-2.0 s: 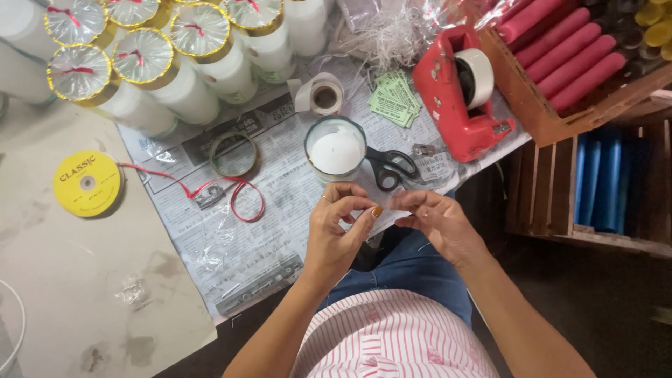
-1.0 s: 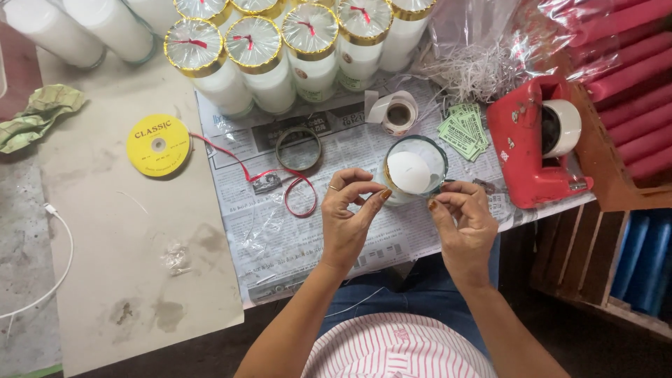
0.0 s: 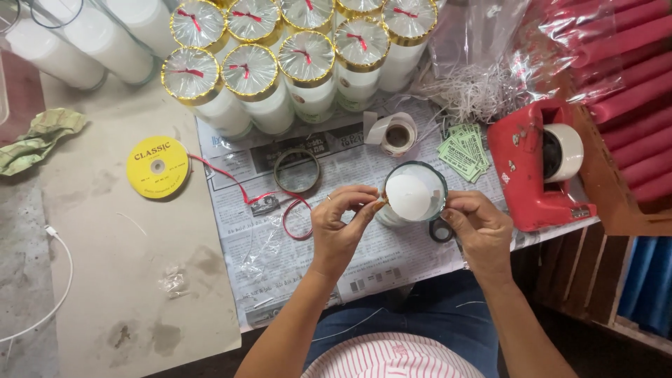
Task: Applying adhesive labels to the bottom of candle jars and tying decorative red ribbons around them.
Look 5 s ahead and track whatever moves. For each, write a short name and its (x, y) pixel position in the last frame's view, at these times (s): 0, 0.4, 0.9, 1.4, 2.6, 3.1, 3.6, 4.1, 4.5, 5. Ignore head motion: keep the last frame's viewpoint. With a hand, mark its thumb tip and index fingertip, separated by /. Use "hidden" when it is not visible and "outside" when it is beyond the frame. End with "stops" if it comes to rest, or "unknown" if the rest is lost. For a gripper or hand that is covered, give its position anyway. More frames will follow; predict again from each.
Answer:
white candle in glass jar with gold rim: (413, 195) (413, 195) (411, 193) (403, 193) (391, 191) (394, 193) stops
piece of clear tape: hidden hidden hidden hidden (519, 251) (475, 261) (410, 249) (418, 258) (411, 257) (401, 231)
left hand: (382, 202)/(377, 201) (394, 228)/(397, 231) (402, 212)/(402, 218) (408, 221)/(389, 222) (359, 221)/(356, 206) (406, 230)/(379, 156) (410, 277)/(387, 250) (403, 260)/(405, 265) (395, 258)/(397, 259) (376, 229)/(372, 227)
right hand: (444, 209)/(448, 207) (430, 235)/(430, 232) (416, 218)/(416, 218) (521, 213)/(530, 183) (543, 238)/(542, 233) (488, 270)/(482, 275) (423, 248)/(426, 259) (468, 235)/(436, 220) (430, 257)/(423, 237) (423, 231)/(428, 229)

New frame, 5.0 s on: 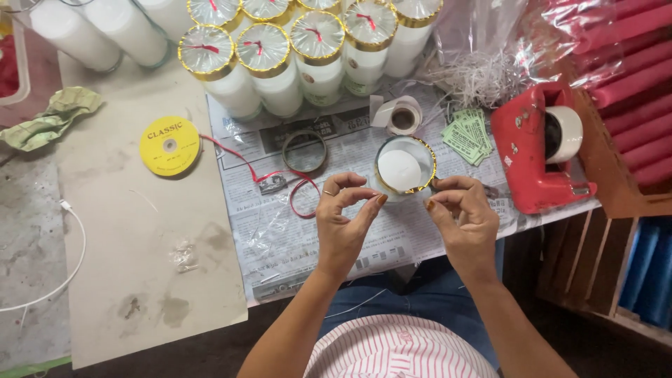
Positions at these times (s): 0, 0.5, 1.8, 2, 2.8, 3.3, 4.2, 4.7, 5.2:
piece of clear tape: hidden hidden hidden hidden hidden (550, 222) (428, 225) (421, 224) (417, 223)
left hand: (382, 197)/(378, 195) (381, 189)/(377, 187) (395, 180)/(396, 188) (393, 182)/(388, 191) (418, 197)/(408, 174) (366, 190)/(364, 179) (377, 216)/(375, 205) (404, 224)/(404, 229) (400, 221)/(398, 223)
right hand: (427, 201)/(432, 200) (427, 195)/(430, 193) (409, 187)/(403, 185) (407, 190)/(411, 192) (568, 164)/(562, 169) (571, 216)/(568, 217) (445, 211)/(436, 231) (450, 202)/(435, 209) (435, 227)/(433, 223)

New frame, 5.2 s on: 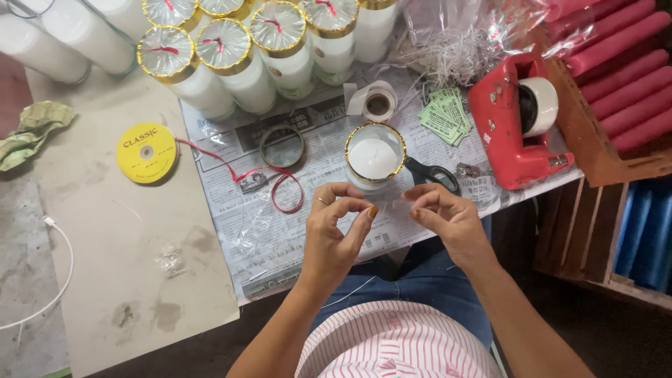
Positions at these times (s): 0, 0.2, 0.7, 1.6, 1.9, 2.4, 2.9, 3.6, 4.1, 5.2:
piece of clear tape: (393, 210) (386, 197) (380, 187) (378, 177) hidden hidden hidden hidden hidden hidden
piece of clear tape: hidden hidden hidden hidden hidden hidden hidden (477, 218) (420, 205) (396, 207)
left hand: (372, 209)/(371, 212) (361, 199)/(358, 195) (358, 187)/(352, 186) (344, 171)/(342, 169) (371, 176)/(378, 176) (378, 175)/(367, 182) (382, 189)/(373, 170) (377, 199)/(338, 132) (394, 191)/(330, 144) (381, 207)/(381, 208)
right hand: (413, 212)/(412, 208) (407, 197)/(412, 195) (402, 184)/(408, 184) (414, 163)/(417, 161) (385, 177)/(380, 175) (452, 169)/(458, 148) (552, 140)/(550, 141) (499, 211)/(499, 213) (426, 201)/(411, 207) (415, 206)/(412, 205)

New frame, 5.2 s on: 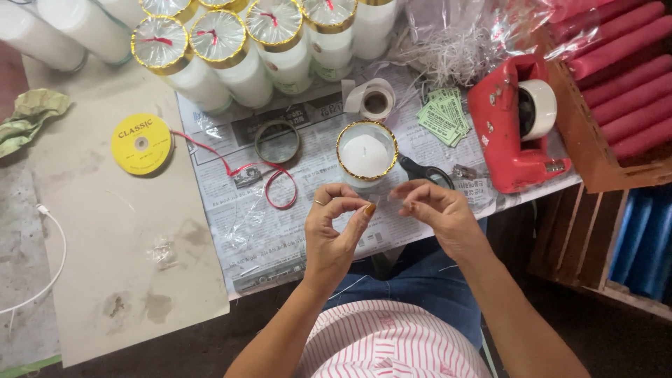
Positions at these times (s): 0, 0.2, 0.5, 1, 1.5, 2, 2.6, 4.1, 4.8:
piece of clear tape: (386, 206) (385, 196) (373, 185) (368, 180) (371, 176) hidden hidden hidden hidden
left hand: (371, 206)/(370, 206) (363, 200)/(361, 198) (352, 187)/(349, 185) (348, 175)/(345, 173) (340, 168)/(336, 166) (358, 170)/(365, 175) (342, 196)/(333, 169) (291, 192)/(289, 182) (276, 166)/(271, 156)
right hand: (407, 205)/(404, 205) (405, 194)/(407, 192) (394, 182)/(396, 179) (387, 178)/(391, 175) (403, 163)/(411, 159) (375, 173)/(373, 171) (459, 69)/(449, 72) outside outside

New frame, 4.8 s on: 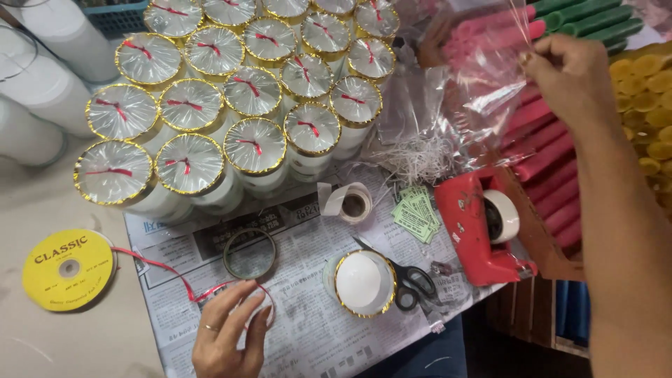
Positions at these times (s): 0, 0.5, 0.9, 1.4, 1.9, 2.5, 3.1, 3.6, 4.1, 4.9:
white candle in glass jar with gold rim: (360, 281) (360, 281) (360, 281) (360, 281) (360, 281) (360, 281) (360, 281) (360, 281) (360, 281) (406, 299)
clear plastic bag: (488, 73) (550, 285) outside (443, 356) (459, 373) outside (405, 362) (412, 369) (374, 370) (305, 311)
left hand: (267, 305)/(262, 295) (489, 368)/(457, 285) outside outside outside outside (404, 346)/(380, 342) outside outside (268, 335)/(282, 302)
right hand: (527, 64)/(520, 69) (615, 327)/(602, 324) outside/(542, 358) outside/(490, 365) outside outside/(465, 357) outside (425, 337)/(433, 320) (409, 360)/(398, 311) (415, 311)/(442, 257)

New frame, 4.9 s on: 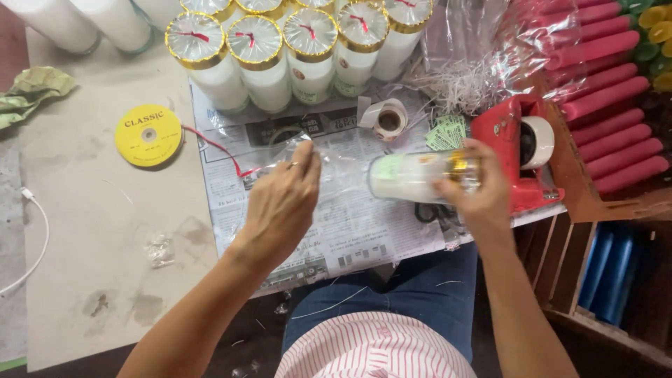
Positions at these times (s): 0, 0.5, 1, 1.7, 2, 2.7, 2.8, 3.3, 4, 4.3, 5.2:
white candle in glass jar with gold rim: (422, 176) (416, 183) (384, 180) (377, 162) (377, 162) (377, 162) (377, 162) (377, 162) (395, 185) (380, 194) (371, 192)
clear plastic bag: (331, 170) (384, 176) (367, 185) (376, 180) (387, 147) (379, 140) (379, 139) (371, 118) (384, 167) (362, 192) (350, 193)
left hand: (298, 185)/(313, 157) (378, 199)/(375, 176) (360, 203)/(370, 160) (340, 172)/(347, 172) (344, 123)/(347, 121) (335, 143)/(324, 152) (351, 163)/(332, 173) (389, 196)/(362, 175) (420, 121)/(413, 148) (291, 162)/(300, 177) (276, 170)/(281, 181)
right hand: (428, 192)/(463, 145) (431, 202)/(480, 170) (365, 198)/(396, 144) (407, 166)/(399, 167) (439, 133)/(437, 130) (437, 176)/(439, 143) (422, 130)/(429, 109) (454, 123)/(453, 130) (439, 206)/(441, 197) (452, 187)/(449, 186) (441, 186)/(444, 186)

